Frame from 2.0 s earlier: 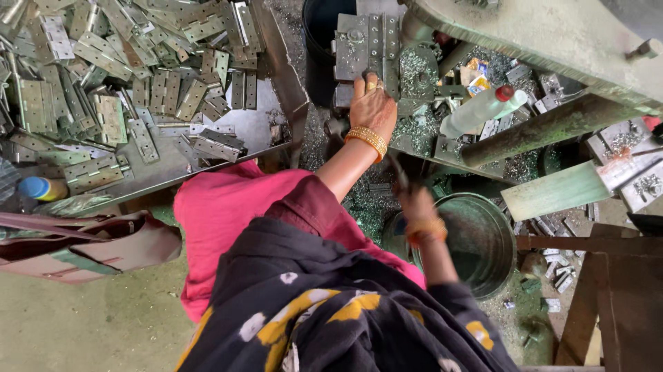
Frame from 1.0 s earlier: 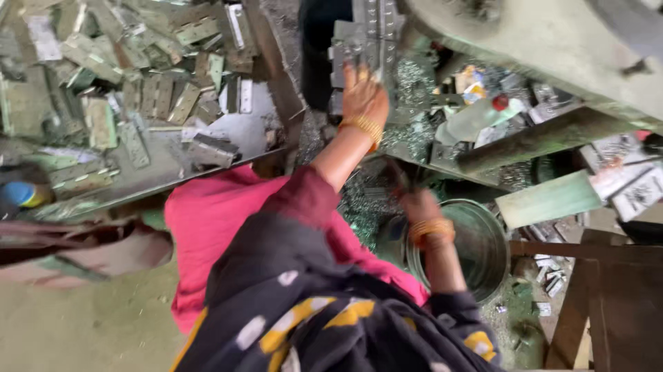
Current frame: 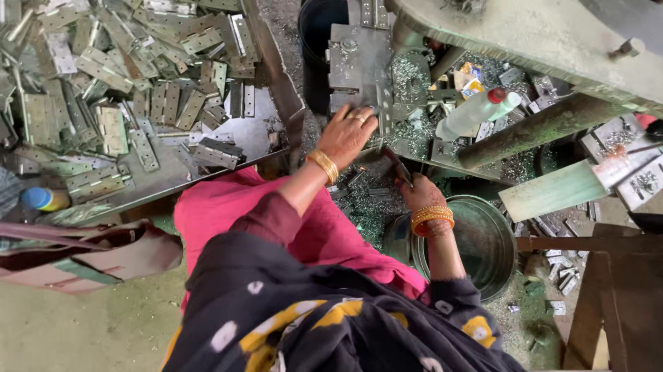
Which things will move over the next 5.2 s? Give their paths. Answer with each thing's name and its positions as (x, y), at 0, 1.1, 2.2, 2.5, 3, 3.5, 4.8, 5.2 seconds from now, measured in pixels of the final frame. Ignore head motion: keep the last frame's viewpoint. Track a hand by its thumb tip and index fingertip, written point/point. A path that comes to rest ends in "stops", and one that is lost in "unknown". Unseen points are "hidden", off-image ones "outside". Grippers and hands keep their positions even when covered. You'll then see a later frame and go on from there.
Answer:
steel hinge: (377, 107) (372, 74) (372, 50) (361, 46) (371, 45) stops
steel hinge: (218, 153) (218, 153) (218, 153) (218, 153) (212, 145) (231, 151) (379, 87) (365, 82)
left hand: (366, 128)/(375, 116) (377, 103)/(372, 103) (376, 101)/(371, 96) (375, 86)/(374, 76) (231, 155)/(201, 136) (229, 152)/(218, 149) (382, 102)/(376, 101) (375, 95)/(372, 92)
right hand: (398, 180)/(411, 184) (397, 189)/(404, 191) (400, 197)/(406, 200) (392, 199)/(395, 201) (396, 192)/(405, 199) (398, 194)/(406, 201) (405, 195)/(400, 191) (399, 197)/(403, 198)

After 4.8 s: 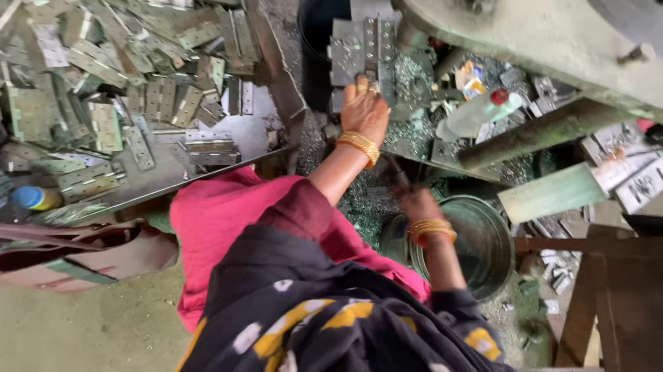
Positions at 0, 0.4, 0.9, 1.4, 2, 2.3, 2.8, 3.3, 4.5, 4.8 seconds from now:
steel hinge: (379, 40) (379, 40) (376, 14) hidden hidden hidden hidden hidden hidden hidden
steel hinge: (381, 87) (367, 81) (378, 56) outside hidden hidden hidden hidden hidden hidden
steel hinge: hidden hidden hidden (385, 113) (376, 105) (377, 81) (376, 74) (376, 67) (359, 54) (381, 41)
left hand: (383, 101)/(378, 100) (377, 94)/(374, 92) (380, 94)/(373, 96) (374, 136)/(379, 129) (379, 132)/(375, 129) (384, 104)/(380, 112) (381, 102)/(379, 102) (378, 100)/(373, 94) (370, 72)/(367, 50) (264, 126)/(258, 113)
right hand: (404, 196)/(399, 191) (398, 198)/(403, 199) (401, 198)/(402, 200) (403, 186)/(413, 187) (401, 182)/(418, 187) (394, 197)/(401, 196) (396, 193)/(406, 199) (402, 194)/(405, 194) (403, 184)/(417, 184) (407, 185)/(416, 175)

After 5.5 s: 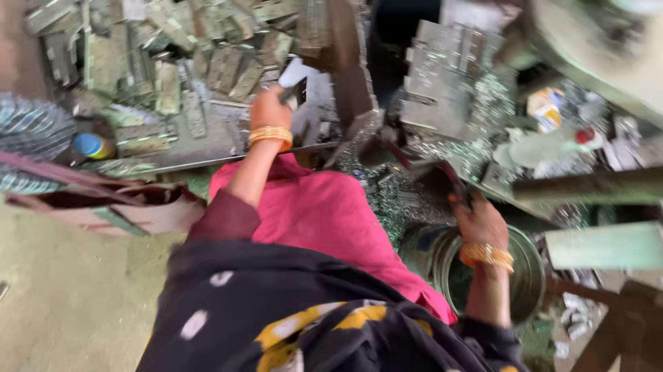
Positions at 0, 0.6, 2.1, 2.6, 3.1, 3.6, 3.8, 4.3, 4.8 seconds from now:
bent metal lever handle: (454, 178) (444, 190) (428, 198) (439, 193) (446, 191) (432, 197) (435, 199) (428, 206) (437, 193)
steel hinge: (292, 93) (435, 111) (445, 65) hidden hidden hidden hidden hidden hidden
steel hinge: hidden hidden hidden (472, 124) (437, 120) (438, 101) (442, 92) (438, 85) (445, 65)
left hand: (286, 98)/(284, 88) (441, 144)/(432, 127) (446, 93)/(441, 79) (447, 141)/(461, 131) (433, 147)/(424, 147) (439, 128)/(433, 125) (439, 121)/(431, 119) (433, 118)/(429, 107) (447, 107)/(442, 101)
right hand: (453, 200)/(464, 191) (438, 203)/(455, 195) (425, 213)/(432, 216) (437, 209)/(444, 210) (442, 205)/(456, 208) (433, 213)/(442, 217) (432, 213)/(441, 216) (432, 216)/(440, 217) (432, 219)/(434, 222)

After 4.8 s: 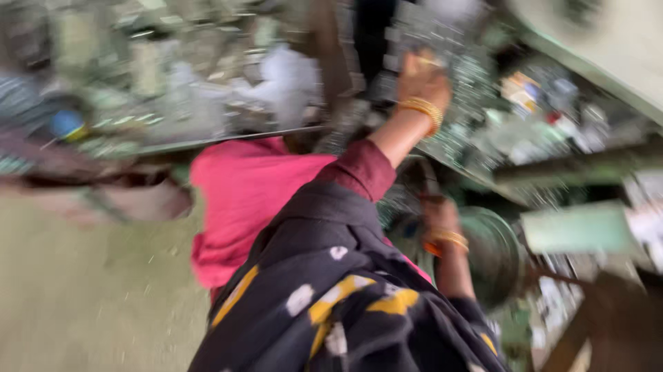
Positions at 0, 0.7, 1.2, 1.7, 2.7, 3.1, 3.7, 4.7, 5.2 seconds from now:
bent metal lever handle: (428, 174) (425, 165) (416, 175) (436, 170) (423, 180) (416, 181) (436, 177) (435, 180) (426, 178)
steel hinge: (439, 41) (441, 49) (441, 49) (441, 49) (454, 9) (446, 4) hidden hidden hidden
steel hinge: (256, 111) (259, 107) (344, 63) (437, 91) (444, 54) (438, 43) (458, 7) stops
steel hinge: hidden hidden hidden hidden hidden hidden (478, 87) (443, 88) (443, 78)
left hand: (440, 83)/(435, 77) (257, 119)/(250, 108) (329, 86)/(334, 74) (435, 109)/(427, 102) (438, 90)/(432, 77) (437, 76)/(428, 68) (470, 104)/(473, 97) (435, 116)/(426, 116) (433, 118)/(423, 121)
right hand: (422, 199)/(424, 203) (423, 195)/(431, 200) (413, 200)/(420, 200) (436, 186)/(445, 192) (428, 192)/(434, 198) (421, 195)/(426, 194) (432, 191)/(435, 188) stops

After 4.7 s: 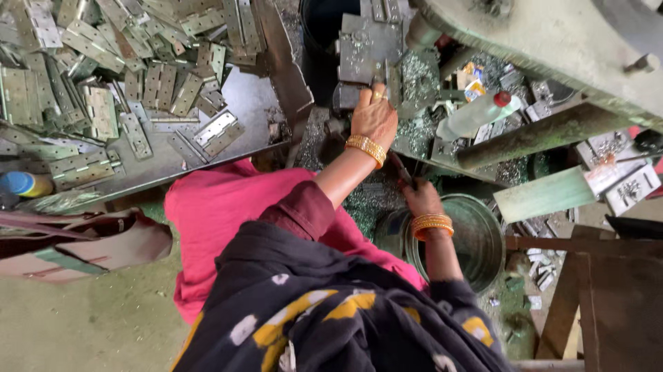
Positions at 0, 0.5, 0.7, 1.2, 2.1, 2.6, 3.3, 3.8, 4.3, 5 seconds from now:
steel hinge: (386, 83) (385, 74) (389, 70) (381, 46) (393, 42) (393, 42) (393, 42) (393, 42) (393, 42) (391, 15)
steel hinge: (219, 132) (219, 132) (219, 132) (219, 132) (212, 127) (225, 115) (390, 90) (394, 82) (390, 85) (390, 59)
left hand: (386, 111)/(378, 112) (384, 112)/(377, 117) (388, 104)/(380, 104) (379, 82)/(374, 86) (245, 123)/(237, 114) (236, 114)/(228, 107) (388, 121)/(378, 121) (388, 109)/(379, 109) (388, 117)/(382, 113) (388, 93)/(380, 93)
right hand: (398, 185)/(403, 185) (400, 182)/(406, 183) (398, 187)/(407, 187) (402, 189)/(401, 189) (401, 192)/(408, 195) (403, 194)/(411, 201) (405, 173)/(419, 174) (401, 182)/(408, 181) (398, 188)/(405, 191) (403, 191)/(411, 190)

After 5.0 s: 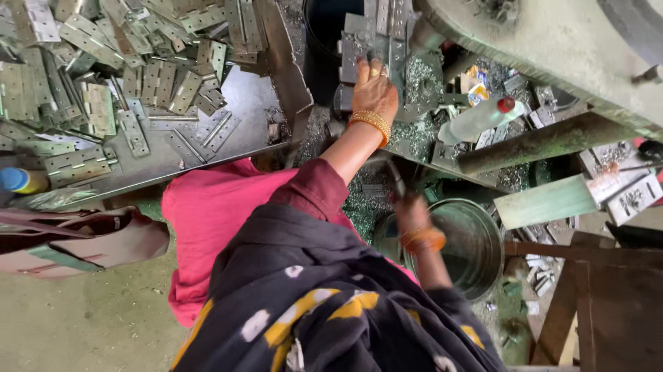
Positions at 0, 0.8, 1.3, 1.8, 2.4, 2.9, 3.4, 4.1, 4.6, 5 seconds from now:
bent metal lever handle: (396, 176) (388, 174) (402, 166) (403, 175) (403, 169) (394, 175) (399, 179) (392, 169) (398, 163) (401, 156)
steel hinge: (391, 17) outside hidden hidden hidden hidden hidden hidden hidden hidden
steel hinge: (388, 60) (378, 34) hidden hidden hidden hidden hidden hidden hidden hidden
steel hinge: hidden hidden (399, 112) (382, 104) (384, 81) (387, 66) (386, 57) (363, 51) hidden hidden
bunch of steel hinges: (171, 87) (171, 87) (171, 87) (171, 87) (171, 87) (171, 87) (171, 87) (171, 87) (156, 91) (198, 92)
left hand: (386, 94)/(378, 94) (386, 66)/(381, 60) (393, 122)/(410, 107) (384, 131)/(379, 120) (386, 108)/(379, 108) (390, 97)/(384, 95) (385, 94)/(379, 93) (369, 79)/(369, 70) (184, 102)/(144, 83) (240, 120)/(227, 118)
right hand: (400, 192)/(407, 191) (394, 192)/(400, 187) (407, 174)/(410, 170) (402, 188)/(412, 178) (400, 186)/(408, 191) (400, 188)/(402, 191) (400, 195)/(404, 201) (399, 188)/(415, 184) (417, 189)/(430, 183) (414, 185)/(430, 176)

